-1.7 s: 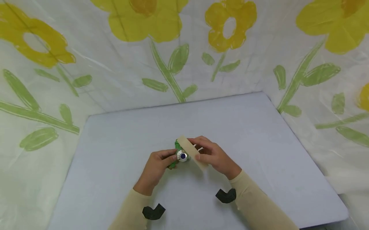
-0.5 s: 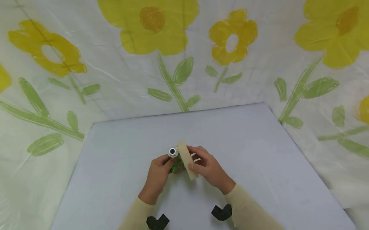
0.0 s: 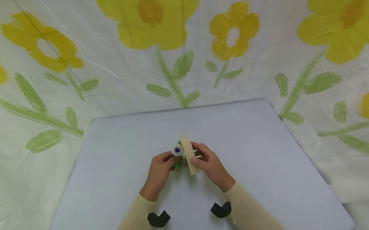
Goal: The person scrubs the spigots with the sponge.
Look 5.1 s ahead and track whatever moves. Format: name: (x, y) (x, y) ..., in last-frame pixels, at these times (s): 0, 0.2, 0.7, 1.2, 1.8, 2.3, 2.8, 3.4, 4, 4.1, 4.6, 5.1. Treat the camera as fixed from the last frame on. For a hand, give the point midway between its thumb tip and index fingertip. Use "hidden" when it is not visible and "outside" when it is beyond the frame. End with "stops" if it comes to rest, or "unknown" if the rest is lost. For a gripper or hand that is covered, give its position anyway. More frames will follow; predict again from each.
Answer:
green spigot with chrome knob: (178, 154) (178, 154) (176, 153) (172, 151) (171, 151) (172, 151) (172, 150) (170, 149) (170, 149) (170, 150) (168, 148) (171, 151)
left hand: (177, 155) (177, 156) (175, 156) (173, 156) (170, 155) (177, 156) (173, 152) (170, 151) (171, 152) (172, 153) (169, 152) (171, 155)
right hand: (186, 151) (187, 154) (190, 155) (190, 156) (190, 159) (190, 148) (190, 148) (188, 151) (187, 151) (187, 150) (186, 153) (188, 151)

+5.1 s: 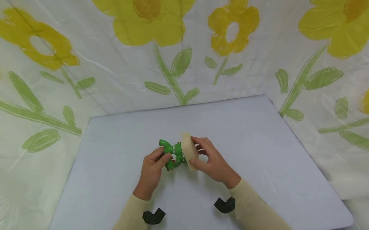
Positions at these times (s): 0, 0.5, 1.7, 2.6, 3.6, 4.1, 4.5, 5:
beige sponge: (189, 151) (190, 146) (202, 146) (210, 145) (210, 148) (190, 163) (196, 149) (192, 154)
green spigot with chrome knob: (170, 150) (171, 151) (148, 154) (158, 151) (146, 153) stops
green spigot with chrome knob: (178, 163) (178, 163) (178, 163) (178, 163) (187, 150) (180, 156) (186, 161) (185, 162)
left hand: (170, 153) (171, 155) (143, 155) (159, 150) (179, 150) (175, 158) stops
right hand: (187, 149) (188, 145) (201, 144) (209, 143) (209, 145) (189, 163) (195, 151) (190, 155)

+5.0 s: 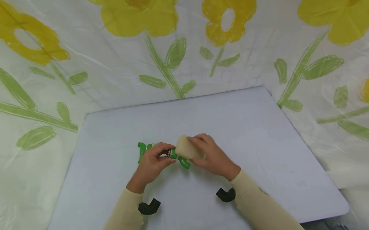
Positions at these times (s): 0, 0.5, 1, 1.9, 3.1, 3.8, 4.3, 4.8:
beige sponge: (189, 148) (183, 161) (185, 157) (183, 160) (186, 149) (191, 144) (184, 149) (185, 145)
green spigot with chrome knob: (179, 158) (182, 145) (171, 152) (183, 143) (170, 151) (174, 152) (170, 150) (170, 148)
left hand: (172, 156) (169, 154) (171, 154) (170, 152) (168, 152) (166, 151) (164, 148) (164, 147)
right hand: (187, 150) (182, 160) (184, 156) (182, 160) (185, 151) (189, 142) (183, 150) (185, 145)

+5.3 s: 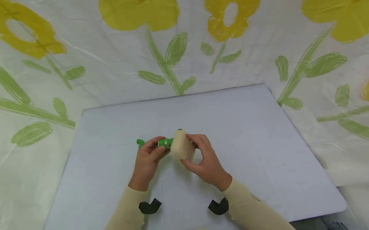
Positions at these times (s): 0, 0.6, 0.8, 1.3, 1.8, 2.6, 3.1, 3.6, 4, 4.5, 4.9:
beige sponge: (182, 148) (184, 148) (183, 145) (182, 144) (189, 136) (181, 142) (189, 138) (180, 145) (177, 146) (186, 140) (179, 146)
green spigot with chrome knob: (167, 143) (170, 143) (169, 145) (170, 142) (175, 145) (171, 142) (173, 144) (171, 141) (169, 136) (174, 147) (169, 148)
left hand: (163, 143) (162, 143) (164, 144) (164, 144) (172, 150) stops
right hand: (182, 148) (183, 145) (182, 143) (183, 142) (187, 135) (182, 143) (189, 140) (185, 142) (180, 146) (188, 140) (183, 144)

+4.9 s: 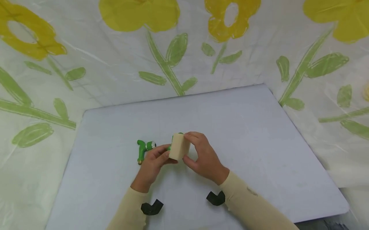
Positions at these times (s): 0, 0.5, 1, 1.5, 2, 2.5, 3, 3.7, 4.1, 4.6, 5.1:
beige sponge: (179, 147) (187, 141) (185, 141) (184, 140) (193, 134) (193, 136) (184, 139) (186, 140) (185, 146) (184, 149) (186, 140)
green spigot with chrome knob: (170, 149) (175, 146) (174, 148) (173, 149) (164, 146) (166, 143) (173, 151) (176, 152) (170, 148) (168, 143) (173, 151)
left hand: (171, 150) (172, 151) (172, 151) (172, 148) (164, 148) (166, 148) (170, 149) (172, 151) (168, 149) (164, 145) (173, 151)
right hand: (183, 145) (188, 142) (186, 141) (186, 142) (193, 137) (192, 137) (182, 139) (184, 140) (184, 145) (183, 149) (185, 141)

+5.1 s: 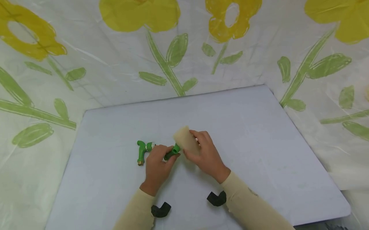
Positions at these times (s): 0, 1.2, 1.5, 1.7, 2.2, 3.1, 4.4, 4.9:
beige sponge: (186, 141) (185, 141) (185, 147) (186, 142) (184, 148) (185, 138) (189, 150) (195, 148)
green spigot with chrome knob: (173, 151) (170, 146) (168, 143) (170, 146) (168, 145) (171, 147) (168, 143) (174, 149)
left hand: (173, 151) (171, 152) (168, 149) (171, 151) (169, 150) (171, 151) (166, 147) (172, 151)
right hand: (185, 141) (184, 142) (183, 146) (184, 142) (184, 147) (184, 140) (187, 146) (192, 147)

